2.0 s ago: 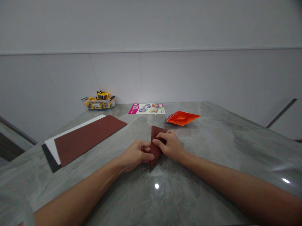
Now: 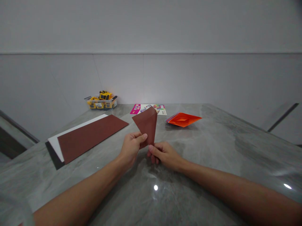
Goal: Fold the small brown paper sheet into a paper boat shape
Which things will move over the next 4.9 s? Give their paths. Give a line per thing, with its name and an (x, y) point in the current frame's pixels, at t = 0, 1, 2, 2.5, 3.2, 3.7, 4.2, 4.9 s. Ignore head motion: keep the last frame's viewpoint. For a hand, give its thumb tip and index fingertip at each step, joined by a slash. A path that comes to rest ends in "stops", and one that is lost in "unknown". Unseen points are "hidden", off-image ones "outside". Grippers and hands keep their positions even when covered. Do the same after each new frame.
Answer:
small folded brown paper: (147, 125) (146, 126) (157, 133) (155, 132) stops
left hand: (150, 136)/(147, 141) (151, 135)/(146, 142) (156, 142)/(155, 148) unknown
right hand: (149, 145)/(150, 156) (150, 144)/(155, 156) (157, 134)/(159, 139) unknown

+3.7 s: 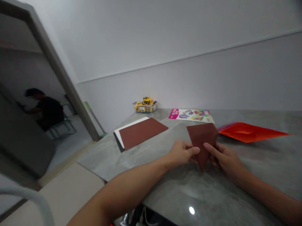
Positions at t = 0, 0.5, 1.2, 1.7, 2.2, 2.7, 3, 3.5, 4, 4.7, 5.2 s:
small folded brown paper: (202, 141) (200, 140) (201, 140) (201, 142) (200, 139) (201, 135) (199, 133) (198, 134) (194, 135) (193, 133) (199, 139)
left hand: (203, 150)/(200, 155) (203, 149)/(200, 157) (205, 147)/(204, 155) (205, 149)/(202, 162) (201, 143)/(198, 157) (197, 142)/(193, 157) (195, 142)/(190, 157) (202, 146)/(194, 160) (200, 145)/(196, 169) (202, 145)/(199, 169) (205, 151)/(200, 176)
right hand: (201, 144)/(205, 151) (201, 144)/(204, 151) (203, 142)/(203, 148) (204, 144)/(205, 154) (202, 152)/(203, 169) (200, 157)/(202, 174) (199, 159)/(206, 179) (201, 161)/(210, 179) (201, 161)/(213, 178) (202, 155)/(207, 175) (202, 157)/(207, 175)

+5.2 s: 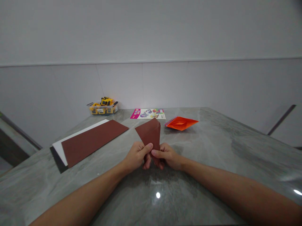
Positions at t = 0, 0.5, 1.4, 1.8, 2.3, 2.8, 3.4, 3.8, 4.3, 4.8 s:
small folded brown paper: (150, 135) (151, 138) (151, 139) (151, 137) (151, 137) (153, 138) (153, 138) (153, 142) stops
right hand: (152, 151)/(156, 165) (156, 142)/(158, 159) (155, 144)/(159, 158) (154, 147)/(156, 159) (153, 151)/(155, 164) (155, 145)/(160, 158) (155, 143)/(160, 158) (158, 138)/(161, 154) (156, 142)/(160, 158) (159, 136)/(162, 155)

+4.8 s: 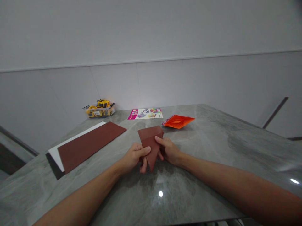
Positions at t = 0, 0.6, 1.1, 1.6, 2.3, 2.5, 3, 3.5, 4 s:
small folded brown paper: (151, 142) (150, 140) (149, 138) (159, 139) (160, 137) (158, 137) (154, 136) stops
left hand: (151, 147)/(149, 168) (150, 146)/(151, 164) (150, 145)/(151, 163) (148, 140)/(151, 155) (149, 139)/(154, 156) (148, 138)/(152, 154) (145, 137)/(148, 148) stops
right hand: (155, 136)/(159, 155) (156, 142)/(157, 156) (154, 142)/(160, 153) (144, 159)/(149, 167) (148, 155)/(151, 167) (149, 153)/(152, 164) (151, 147)/(154, 158) (153, 143)/(156, 155) (154, 141)/(159, 151)

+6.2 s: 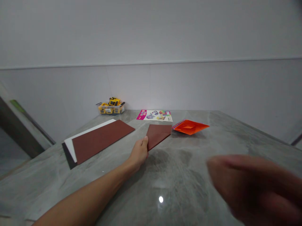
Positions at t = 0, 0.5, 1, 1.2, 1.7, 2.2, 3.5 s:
small folded brown paper: (157, 134) (157, 134) (155, 131) (162, 133) (164, 134) (167, 136) (161, 136)
left hand: (148, 137)/(150, 147) (147, 136)/(150, 147) (146, 135)/(150, 146) (150, 136)/(153, 147) (153, 136)/(158, 147) (153, 136)/(159, 145) (152, 137)/(153, 147)

